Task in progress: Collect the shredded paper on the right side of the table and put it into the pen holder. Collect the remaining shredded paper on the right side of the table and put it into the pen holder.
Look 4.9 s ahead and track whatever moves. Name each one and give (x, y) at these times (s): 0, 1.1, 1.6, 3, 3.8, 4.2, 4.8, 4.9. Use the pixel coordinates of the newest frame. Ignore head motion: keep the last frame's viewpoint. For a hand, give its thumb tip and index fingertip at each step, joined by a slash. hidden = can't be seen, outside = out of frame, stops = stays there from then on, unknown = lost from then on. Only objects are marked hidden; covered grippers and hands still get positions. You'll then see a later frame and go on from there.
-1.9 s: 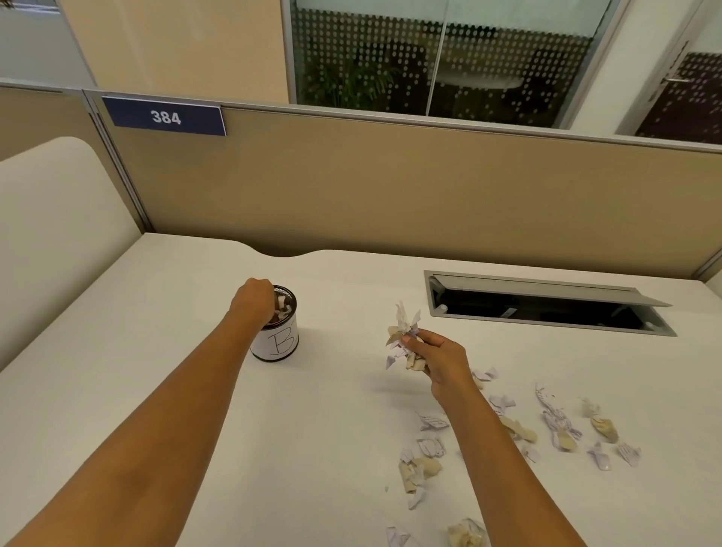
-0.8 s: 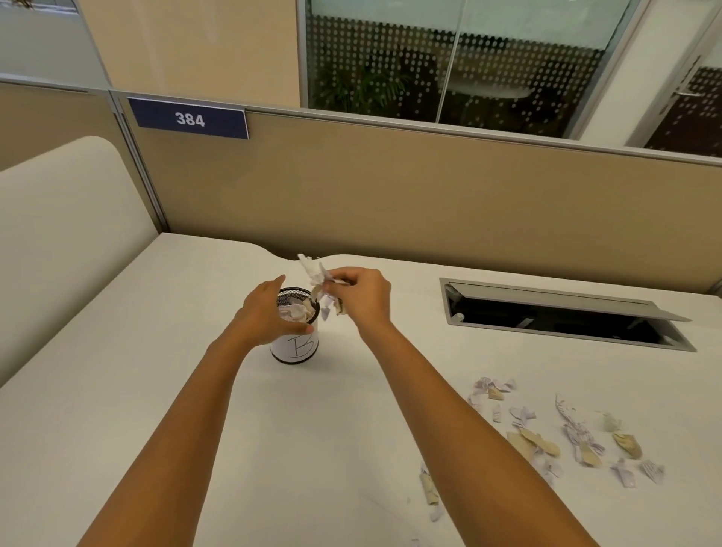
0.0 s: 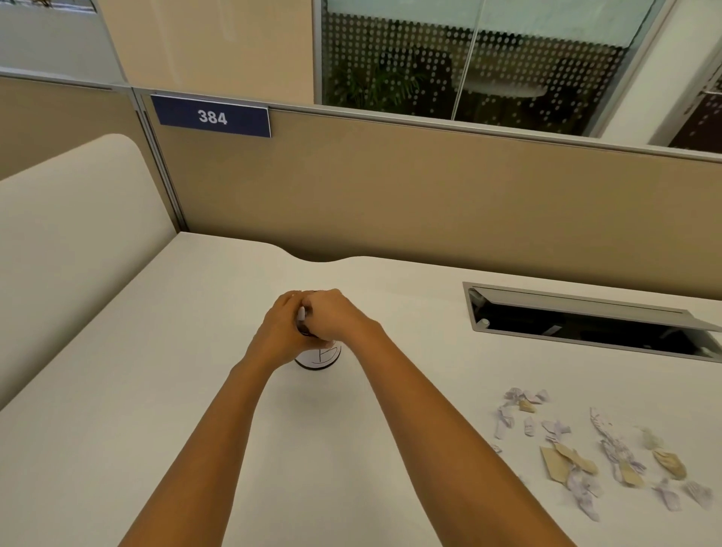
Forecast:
small bunch of tan paper strips: hidden hidden hidden hidden hidden hidden (471, 515) (461, 501)
small bunch of white and tan paper shreds: (523, 400) (523, 400) (523, 400) (487, 407) (537, 435) (526, 451) (536, 433) (530, 428)
left hand: (330, 340)/(313, 296) (323, 334)/(293, 271) (333, 340)/(301, 277) (512, 469)/(502, 428) (486, 504)/(463, 457) unknown
right hand: (306, 316)/(305, 312) (296, 325)/(308, 317) (322, 295)/(321, 292) (508, 416)/(491, 397) (556, 447)/(551, 423) (544, 479)/(533, 458) (558, 453)/(549, 442) (545, 436)/(545, 424)

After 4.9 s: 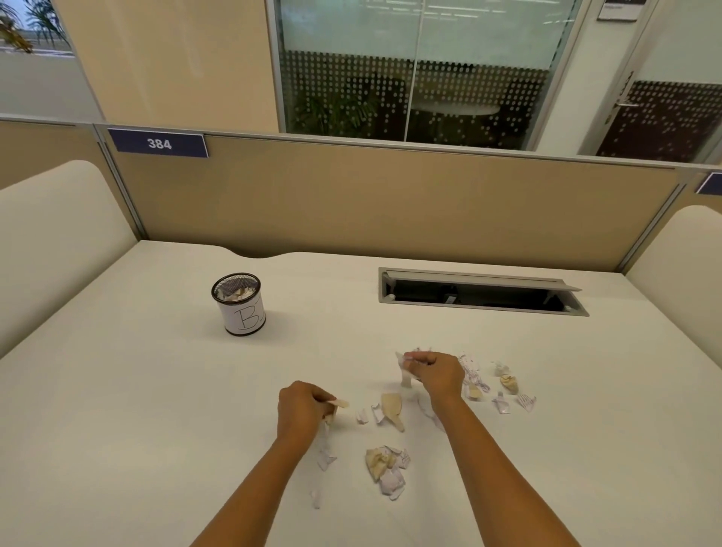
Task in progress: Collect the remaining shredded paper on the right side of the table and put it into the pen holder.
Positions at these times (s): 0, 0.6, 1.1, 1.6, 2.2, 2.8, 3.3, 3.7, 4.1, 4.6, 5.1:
small bunch of tan paper strips: (334, 411) (248, 294) (245, 292) (254, 294) hidden hidden hidden hidden hidden hidden hidden
small bunch of white and tan paper shreds: (406, 367) (352, 330) (313, 309) (291, 297) (238, 277) (224, 286) hidden hidden hidden hidden hidden
left hand: (328, 408)/(335, 404) (253, 290)/(250, 286) (232, 288)/(237, 285) (242, 291)/(240, 286) (253, 301)/(229, 258) (250, 304)/(235, 270) (234, 290)/(229, 267) (243, 296)/(231, 267) (264, 315)/(246, 278) (369, 394)/(367, 365) (396, 424)/(399, 400)
right hand: (404, 364)/(408, 357) (359, 326)/(363, 320) (323, 307)/(324, 299) (300, 293)/(303, 289) (244, 265)/(248, 262) (231, 284)/(233, 278) (220, 294)/(235, 290) (224, 288)/(232, 300) (286, 287)/(281, 278) (412, 386)/(412, 367) (420, 429)/(414, 407)

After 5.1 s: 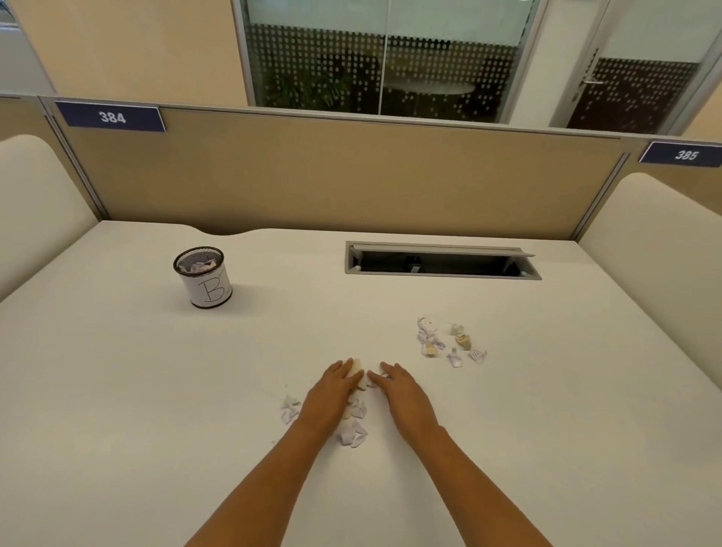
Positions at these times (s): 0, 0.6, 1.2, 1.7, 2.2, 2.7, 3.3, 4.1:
crumpled tan and white paper clump: (352, 426) (344, 407) (345, 426) (345, 369) (310, 305) (279, 263) (237, 248) (199, 265)
small bunch of white paper scraps: (290, 408) (300, 414) (312, 419) (299, 382) (247, 304) (198, 247) hidden hidden
left hand: (355, 380)/(359, 360) (326, 400)/(322, 372) (313, 420)/(305, 442) (293, 383)/(291, 377) (239, 308)/(233, 303) (197, 242)/(191, 243) (212, 266)/(206, 262) (208, 273)/(187, 233)
right hand: (377, 383)/(374, 365) (334, 424)/(336, 390) (358, 418)/(352, 421) (352, 373)/(352, 365) (309, 309)/(312, 301) (278, 264)/(279, 259) (240, 243)/(240, 239) (197, 250)/(200, 246)

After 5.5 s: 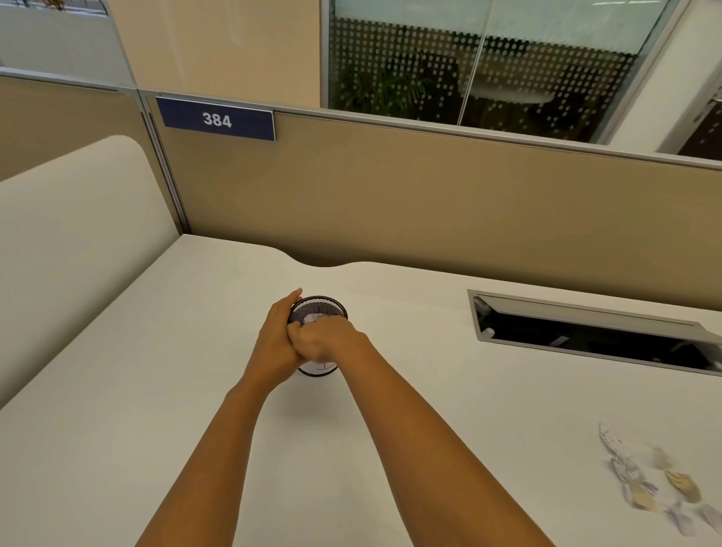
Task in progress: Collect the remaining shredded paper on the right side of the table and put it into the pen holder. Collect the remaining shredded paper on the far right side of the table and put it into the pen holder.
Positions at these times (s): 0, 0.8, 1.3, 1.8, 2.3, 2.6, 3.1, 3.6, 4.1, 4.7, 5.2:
tiny white paper bits: outside outside outside outside outside outside outside outside outside (464, 492) (474, 472)
tiny white paper bits: outside outside outside hidden hidden hidden outside outside (508, 536) (458, 484) (468, 465)
left hand: (317, 333)/(300, 289) (333, 347)/(306, 300) (422, 459)/(414, 421) outside outside outside outside outside outside/(509, 541) (468, 498)/(460, 489) (478, 470)/(468, 458)
right hand: (295, 321)/(310, 316) (376, 325)/(356, 318) (517, 448)/(492, 431) outside outside outside outside outside outside/(573, 530) outside/(572, 524) (486, 486)/(472, 454)

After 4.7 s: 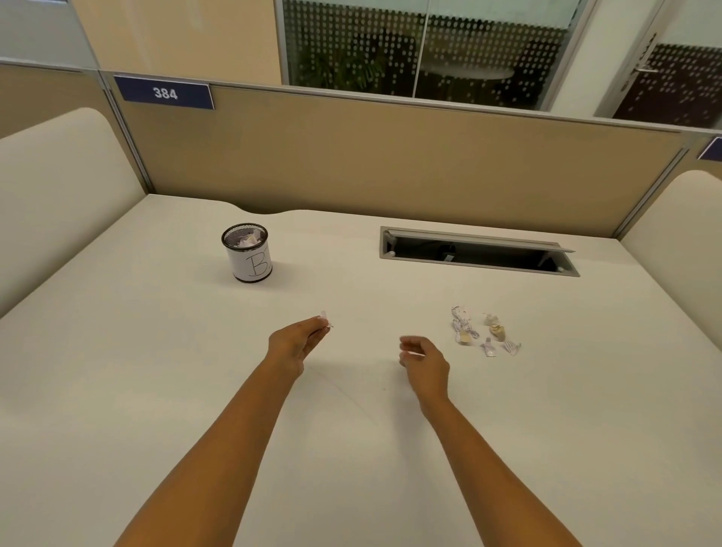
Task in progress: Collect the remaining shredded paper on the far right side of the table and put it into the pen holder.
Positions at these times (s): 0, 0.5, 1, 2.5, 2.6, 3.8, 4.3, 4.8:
tiny white paper bits: (326, 320) (332, 307) (316, 289) (243, 243) hidden hidden hidden hidden
tiny white paper bits: (326, 320) (331, 307) (315, 288) (241, 241) hidden hidden hidden hidden
left hand: (328, 323)/(324, 319) (332, 304)/(331, 303) (313, 292)/(317, 289) (255, 247)/(230, 221) (251, 243)/(229, 220) (348, 273)/(339, 252) (463, 321)/(453, 298) (469, 323)/(468, 324)
right hand: (408, 354)/(400, 341) (335, 311)/(330, 297) (316, 289)/(313, 284) (240, 231)/(249, 239) (237, 226)/(251, 244) (401, 269)/(399, 266) (494, 320)/(489, 302) (485, 335)/(477, 319)

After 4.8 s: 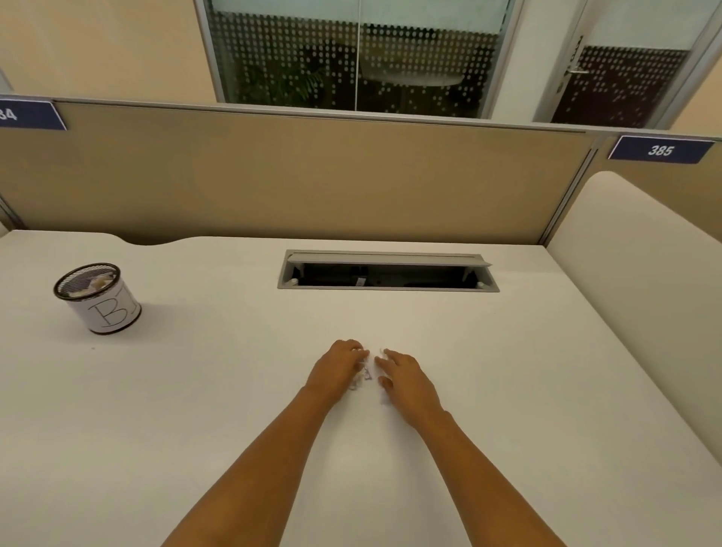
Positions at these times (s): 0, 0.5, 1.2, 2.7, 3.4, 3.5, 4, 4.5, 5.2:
crumpled white paper scrap: (365, 359) (351, 353) (248, 314) (105, 281) hidden hidden hidden hidden hidden
crumpled tan paper scrap: (394, 366) (392, 364) (320, 327) (115, 262) (75, 280) (89, 276) hidden hidden hidden
left hand: (363, 362)/(366, 361) (344, 355)/(345, 354) (246, 322)/(236, 316) (103, 281)/(88, 258) (104, 303)/(85, 259) (97, 293)/(81, 258) (104, 303)/(78, 258) (114, 283)/(92, 246) (335, 365)/(338, 337)
right hand: (381, 375)/(376, 354) (395, 369)/(388, 364) (318, 321)/(321, 316) (109, 261)/(120, 257) (64, 276)/(88, 283) (52, 278)/(86, 281) (73, 267)/(92, 278) (158, 267)/(158, 266) (385, 359)/(397, 345)

